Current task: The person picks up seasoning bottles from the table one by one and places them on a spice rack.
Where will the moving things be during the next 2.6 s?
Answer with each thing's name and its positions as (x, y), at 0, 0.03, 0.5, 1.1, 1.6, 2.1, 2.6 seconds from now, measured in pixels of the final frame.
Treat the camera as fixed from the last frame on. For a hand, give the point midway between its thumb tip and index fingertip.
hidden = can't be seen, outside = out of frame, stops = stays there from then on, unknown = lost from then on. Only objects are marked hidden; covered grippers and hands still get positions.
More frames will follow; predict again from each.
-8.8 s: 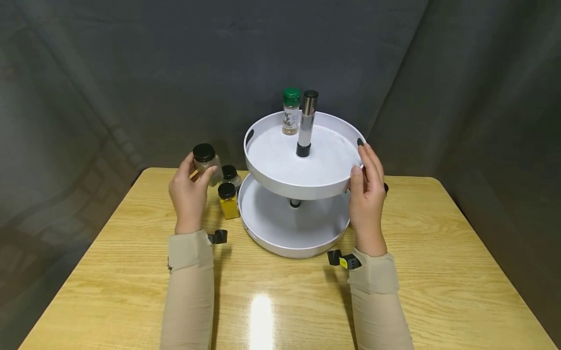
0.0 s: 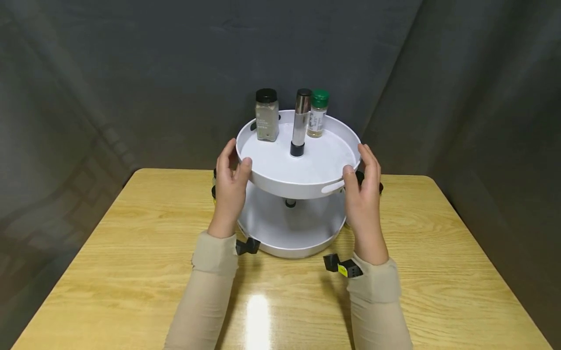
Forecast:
left hand: (244, 146) (243, 147) (243, 150) (241, 151) (228, 159) (216, 178) (224, 197)

